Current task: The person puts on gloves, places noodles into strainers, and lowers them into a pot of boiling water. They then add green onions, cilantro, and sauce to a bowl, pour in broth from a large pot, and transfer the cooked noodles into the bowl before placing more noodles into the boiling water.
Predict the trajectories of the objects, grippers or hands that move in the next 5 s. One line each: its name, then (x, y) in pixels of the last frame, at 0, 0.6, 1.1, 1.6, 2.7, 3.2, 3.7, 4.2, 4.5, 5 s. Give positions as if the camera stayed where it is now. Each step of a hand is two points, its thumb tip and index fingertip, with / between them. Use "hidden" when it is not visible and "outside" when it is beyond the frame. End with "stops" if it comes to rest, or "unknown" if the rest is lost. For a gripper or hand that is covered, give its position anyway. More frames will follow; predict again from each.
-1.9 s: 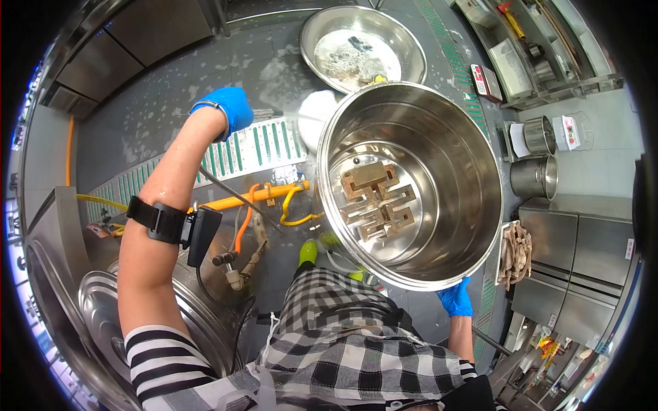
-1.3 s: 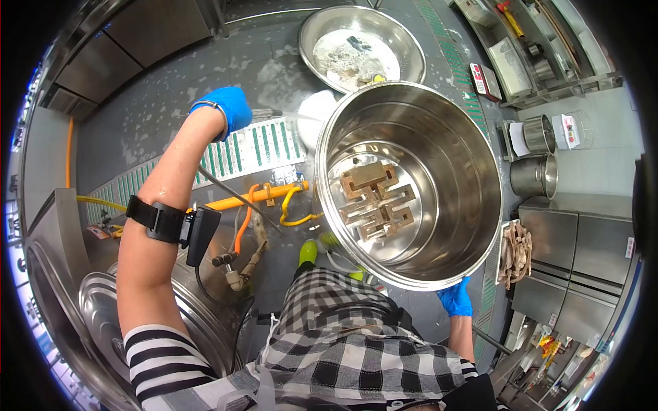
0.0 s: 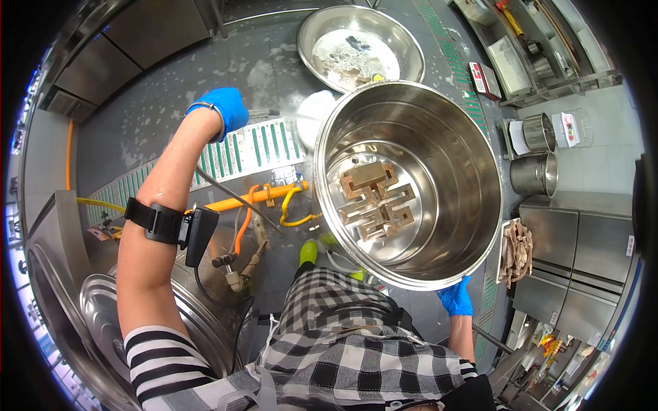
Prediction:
hose with metal spray nozzle: (258, 113) (258, 113) (260, 113) (261, 113) (261, 116) (277, 119) (254, 131) (226, 171) (285, 241) (351, 306)
left hand: (235, 115)/(232, 117) (236, 116)/(232, 118) (236, 115)/(232, 117) (237, 114)/(234, 117) (238, 117)/(234, 118) (264, 120)/(254, 128) (243, 148)/(236, 147) (213, 214)/(211, 194) (278, 241)/(281, 245) (347, 283)/(353, 285)

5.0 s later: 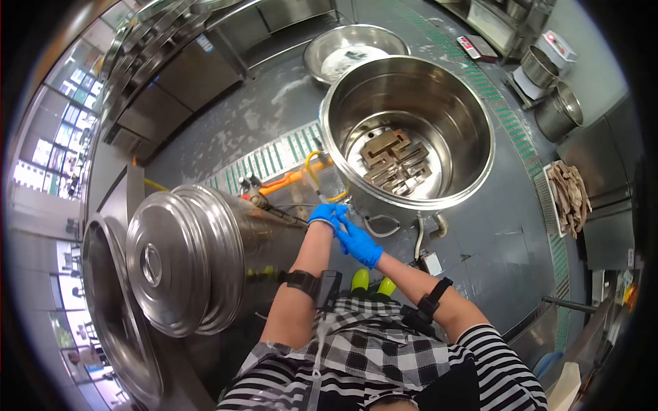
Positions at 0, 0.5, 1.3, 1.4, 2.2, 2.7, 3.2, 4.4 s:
hose with metal spray nozzle: (322, 196) (337, 206) (325, 188) (324, 189) (453, 312) hidden hidden hidden
pair of blue rubber gloves: hidden hidden hidden hidden hidden (522, 324) (570, 313) (564, 363)
left hand: (336, 203)/(343, 205) (271, 185)/(263, 185) (246, 182)/(247, 181) (247, 183)/(249, 182) (483, 356)/(483, 351) (540, 335)/(539, 336) (575, 322)/(571, 323) (604, 268)/(600, 269)
right hand: (336, 232)/(336, 220) (339, 228)/(339, 235) (342, 203)/(338, 214) (338, 202)/(337, 211) (489, 333)/(484, 329) (534, 375)/(543, 370) (580, 333)/(577, 335) (588, 347)/(585, 355)

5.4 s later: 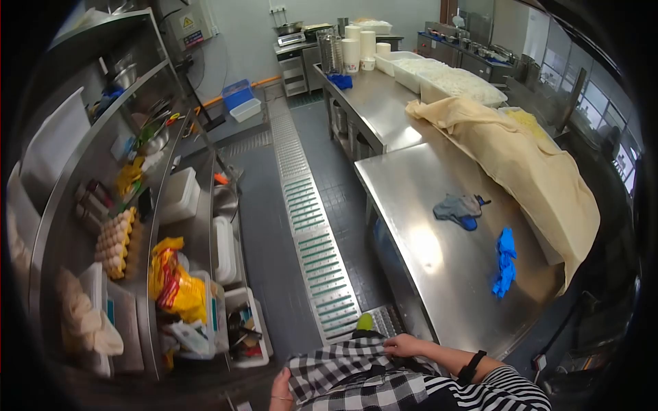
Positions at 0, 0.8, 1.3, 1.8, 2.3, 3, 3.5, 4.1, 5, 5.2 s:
blue cloth: (340, 80) (340, 80) (340, 80) (340, 80) (340, 80) (340, 85) (311, 79) (354, 55) (396, 38) (401, 37)
left hand: (292, 372)/(300, 370) (298, 183)/(295, 183) (283, 133)/(287, 136) (272, 89)/(274, 92) (274, 71)/(277, 70) (289, 75)/(290, 78) (303, 68)/(303, 70) (344, 53)/(346, 56) (396, 36)/(399, 38) (402, 38)/(405, 38)
right hand: (382, 352)/(382, 346) (290, 210)/(292, 212) (277, 137)/(276, 139) (262, 78)/(260, 80) (286, 69)/(287, 71) (348, 83)/(351, 84) (309, 73)/(314, 77) (331, 87)/(330, 92) (405, 41)/(407, 41) (416, 49)/(419, 49)

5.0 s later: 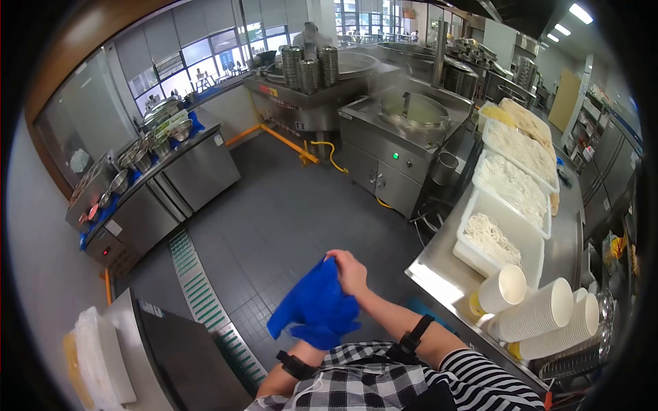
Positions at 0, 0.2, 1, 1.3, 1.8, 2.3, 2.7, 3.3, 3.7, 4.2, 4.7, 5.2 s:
blue cloth: (315, 306) (338, 285) (353, 219) (339, 195) (356, 210) (382, 216) (391, 224) (444, 280) (435, 304) stops
clear plastic glove: hidden hidden hidden hidden hidden hidden hidden hidden hidden hidden (538, 302) (556, 266)
left hand: (356, 298)/(352, 284) (362, 269)/(358, 252) (366, 186)/(361, 170) (349, 174)/(352, 162) (362, 191)/(372, 176) (379, 172)/(392, 168) (402, 188)/(408, 176) (381, 242)/(390, 243) (354, 251)/(354, 252) (400, 227)/(397, 230) (410, 210)/(406, 213) (527, 219)/(533, 221)
right hand: (333, 263)/(335, 254) (340, 235)/(340, 225) (363, 177)/(367, 166) (353, 175)/(361, 169) (372, 171)/(371, 175) (419, 181)/(411, 181) (400, 192)/(392, 189) (464, 260)/(474, 261) (540, 245)/(546, 244) (547, 296)/(549, 299) (555, 301)/(559, 303) (570, 262)/(575, 264)

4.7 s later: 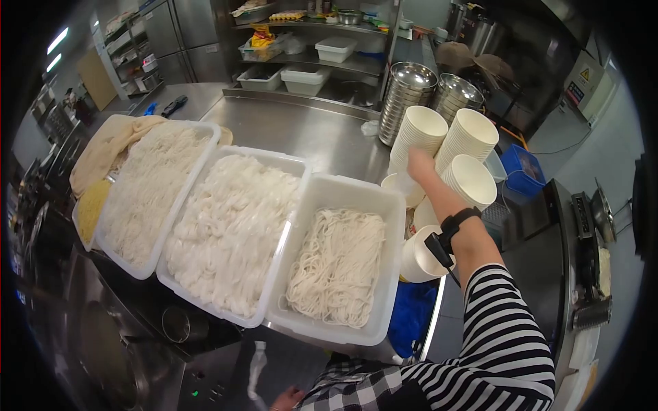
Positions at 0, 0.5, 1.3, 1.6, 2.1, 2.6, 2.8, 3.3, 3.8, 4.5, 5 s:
clear plastic glove: (409, 188) (411, 174) (305, 213) (281, 299) (280, 407) outside outside outside outside hidden hidden
left hand: (304, 390)/(302, 388) (362, 245)/(357, 227) (270, 205)/(267, 200) (272, 276)/(270, 256) (244, 383)/(235, 388) outside outside outside outside unknown
right hand: (415, 163)/(411, 155) (413, 149)/(407, 136) (409, 167)/(411, 165) (377, 241)/(366, 227) (325, 247)/(314, 240) outside outside outside outside/(132, 408) unknown

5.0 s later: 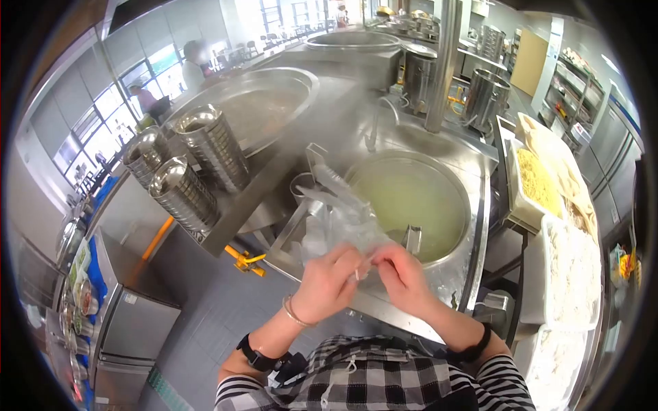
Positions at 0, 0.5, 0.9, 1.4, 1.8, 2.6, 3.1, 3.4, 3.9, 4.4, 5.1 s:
clear plastic glove: (347, 219) (373, 232) (383, 265) (373, 248) (378, 253) (400, 280) (453, 325) (481, 337) (505, 345) (484, 331) (465, 324)
clear plastic glove: (314, 245) (331, 264) (333, 261) (341, 258) (349, 280) (377, 279) (435, 327) (456, 326) (474, 322) (469, 303) (443, 304)
left hand: (358, 273)/(362, 268) (377, 282)/(383, 276) (388, 282)/(384, 279) (372, 281)/(375, 278) (382, 289)/(388, 288) (403, 318)/(404, 319) (452, 291)/(459, 278) (447, 293)/(453, 284) (460, 292)/(463, 294) (455, 302)/(449, 300) (433, 328)/(449, 328)
right hand: (378, 272)/(374, 264) (382, 260)/(377, 239) (366, 269)/(357, 261) (377, 240)/(366, 236) (389, 240)/(367, 235) (401, 263)/(392, 256) (438, 321)/(435, 308) (472, 324)/(469, 323) (501, 327)/(491, 329) (472, 312)/(475, 310) (450, 315)/(451, 318)

